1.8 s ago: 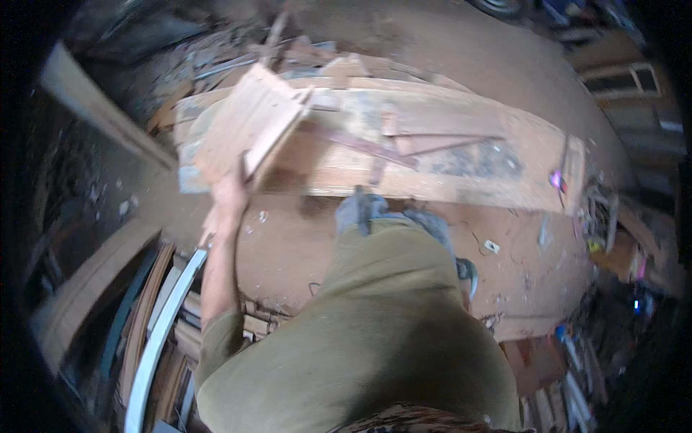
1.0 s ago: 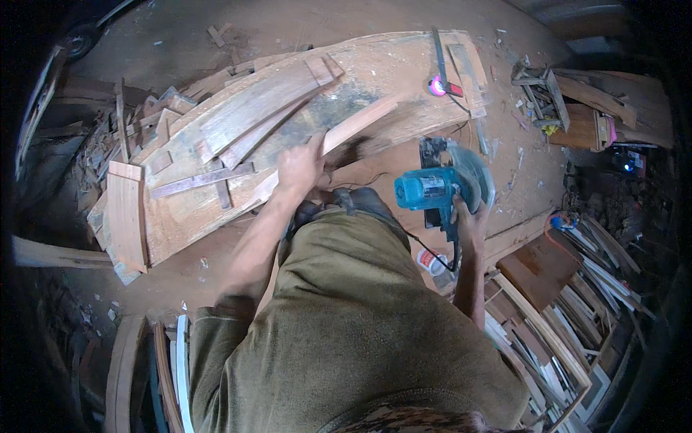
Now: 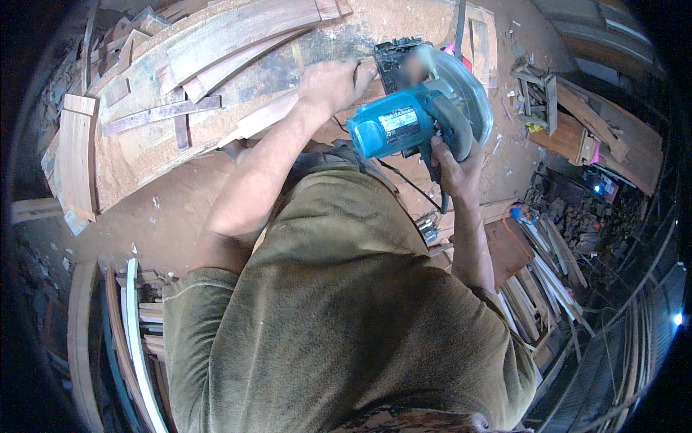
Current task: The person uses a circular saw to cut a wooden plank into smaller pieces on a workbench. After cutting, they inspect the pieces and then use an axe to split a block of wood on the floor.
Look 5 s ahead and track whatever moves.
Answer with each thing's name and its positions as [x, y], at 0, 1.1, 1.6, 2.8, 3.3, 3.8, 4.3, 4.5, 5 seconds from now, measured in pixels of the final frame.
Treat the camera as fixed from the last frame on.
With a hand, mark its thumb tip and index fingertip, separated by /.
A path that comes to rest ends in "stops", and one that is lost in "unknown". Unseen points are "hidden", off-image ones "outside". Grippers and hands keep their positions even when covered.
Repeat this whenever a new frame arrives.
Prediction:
wooden panel with a thick edge rail: [319, 103] [312, 103] [313, 103] [314, 101] [312, 101] [308, 108] [308, 110] [317, 96] [324, 59]
teal circular saw: [422, 110] [419, 106] [418, 103] [417, 98] [413, 92] [409, 71] [409, 66] [419, 98] [425, 175]
left hand: [376, 71]/[355, 71] [371, 67]/[356, 68] [373, 68]/[358, 70] [329, 89]/[335, 75] [331, 90]/[330, 76] [326, 93]/[324, 89] [326, 90]/[323, 83] [331, 85]/[322, 74] [341, 50]/[317, 32]
right hand: [436, 139]/[438, 130] [438, 134]/[441, 129] [438, 131]/[439, 127] [434, 125]/[436, 116] [431, 119]/[433, 106] [423, 93]/[425, 78] [417, 91]/[419, 63] [426, 131]/[428, 108] [425, 199]/[431, 181]

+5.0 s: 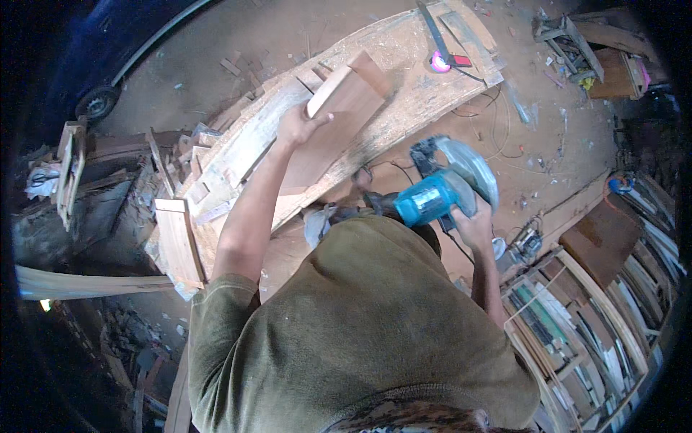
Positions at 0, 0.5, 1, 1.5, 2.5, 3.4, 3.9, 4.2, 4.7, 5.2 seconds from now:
wooden panel with a thick edge rail: [327, 128] [275, 110] [329, 157] [337, 141] [328, 143] [325, 146] stops
teal circular saw: [449, 186] [473, 185] [470, 155] [411, 121] [368, 123] [360, 123] [363, 119] [357, 119] [353, 115] [344, 106]
left hand: [332, 117]/[313, 110] [276, 118]/[267, 114] [311, 148]/[320, 148] [309, 137]/[322, 140] [354, 105]/[351, 105] [351, 105]/[351, 101] [331, 128]/[335, 120] [333, 128]/[336, 121] [334, 130]/[334, 124] [330, 133]/[330, 128]
right hand: [456, 208]/[459, 189] [481, 196]/[483, 182] [486, 169]/[487, 156] [439, 151]/[443, 131] [412, 139]/[411, 125] [409, 134]/[410, 125] [410, 133]/[412, 122] [407, 129]/[408, 119] [403, 126]/[403, 116] [391, 119]/[390, 108]

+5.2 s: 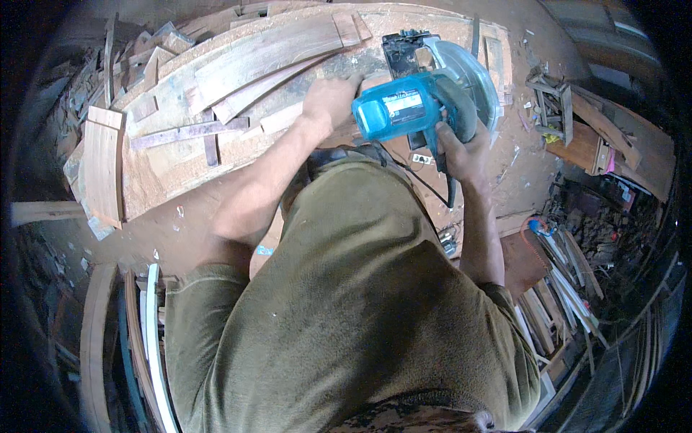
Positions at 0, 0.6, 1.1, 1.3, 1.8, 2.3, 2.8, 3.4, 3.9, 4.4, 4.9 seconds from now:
wooden panel with a thick edge rail: [333, 106] [340, 110] [347, 100] [356, 74] [260, 119] [187, 190] [118, 245] [65, 204] [74, 185] [69, 180] [73, 163]
flat wooden panel: [104, 167] [104, 167] [104, 167] [104, 167] [104, 167] [104, 167] [104, 167] [104, 167] [106, 164] [96, 186] [113, 164]
teal circular saw: [428, 94] [435, 67] [455, 130] [468, 165] [453, 58] [417, 65] stops
left hand: [348, 93]/[349, 88] [329, 103]/[326, 103] [336, 88]/[325, 76] [314, 85]/[303, 72] [209, 161]/[200, 122] [205, 173]/[185, 155] [158, 197]/[149, 176] [58, 171]/[55, 169] [107, 172]/[91, 168] [96, 195]/[87, 195] [100, 165]/[95, 166]
right hand: [441, 122]/[444, 110] [419, 85]/[424, 65] [432, 152]/[440, 129] [455, 178]/[461, 156] [416, 76]/[416, 71] [357, 119]/[354, 94] [221, 171]/[186, 131] [102, 172]/[109, 147] [100, 171]/[112, 144] [98, 165]/[113, 141] [134, 162]/[157, 139]

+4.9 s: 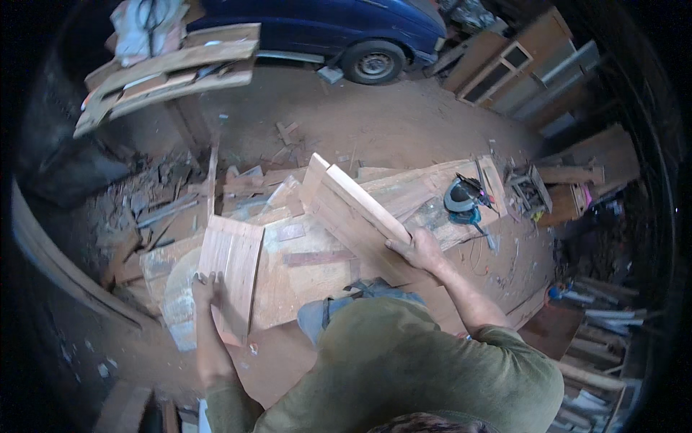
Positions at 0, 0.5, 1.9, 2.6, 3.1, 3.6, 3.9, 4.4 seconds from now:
wooden panel with a thick edge rail: [362, 225] [450, 254] [399, 228] [438, 221] stops
steel try square with a red handle: [483, 184] [483, 184] [483, 184] [483, 184] [484, 181] [475, 172] stops
left hand: [215, 272]/[198, 272] [428, 262]/[420, 232] [375, 229]/[363, 216] [455, 216]/[447, 225] [460, 211]/[450, 219] [448, 203]/[448, 215] [446, 208]/[454, 215] [468, 213]/[455, 214]
right hand: [389, 245]/[400, 235] [436, 264]/[430, 248] [490, 212]/[488, 210] [483, 203]/[482, 197] [480, 200]/[480, 194] [470, 196]/[469, 193] [468, 192]/[467, 189] [467, 192]/[465, 188]

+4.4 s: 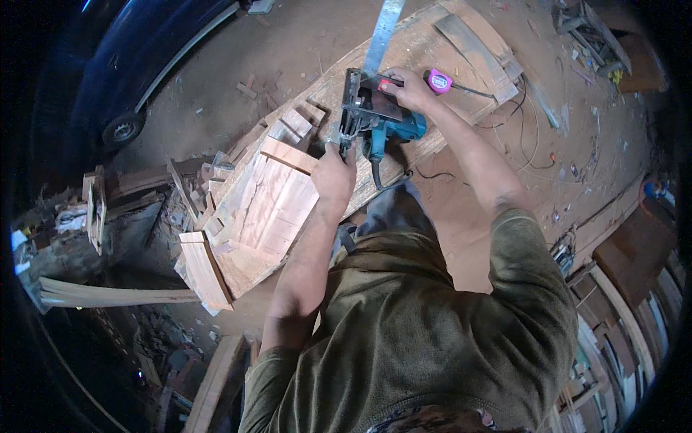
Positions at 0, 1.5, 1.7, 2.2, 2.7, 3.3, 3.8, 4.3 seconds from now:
left hand: [357, 144]/[338, 153] [357, 100]/[344, 116] [356, 103]/[345, 110] [357, 106]/[347, 113] [357, 109]/[344, 116] [349, 137]/[348, 148] [339, 139]/[358, 153] [360, 144]/[350, 153]

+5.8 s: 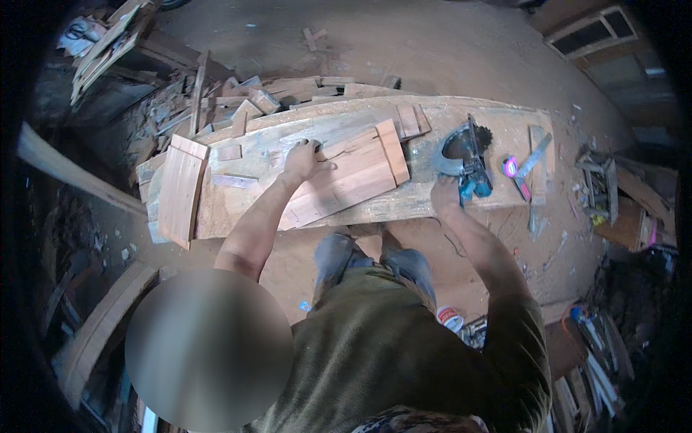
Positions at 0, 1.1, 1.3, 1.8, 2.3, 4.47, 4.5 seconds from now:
wooden panel with a thick edge rail: [341, 175] [365, 212] [366, 208] [378, 208] [379, 221] stops
teal circular saw: [465, 160] [448, 248] [432, 243] [432, 242] [431, 243] [425, 208] [427, 211]
left hand: [334, 169]/[318, 150] [380, 203]/[356, 194] [380, 195]/[359, 189] [365, 188]/[351, 177] [367, 190]/[356, 177] [364, 206]/[355, 184] [363, 205]/[354, 184]
right hand: [439, 193]/[442, 185] [441, 278]/[453, 263] [416, 276]/[431, 260] [398, 285]/[406, 259] [399, 281]/[406, 255] [388, 228]/[395, 214] [390, 231]/[397, 217]

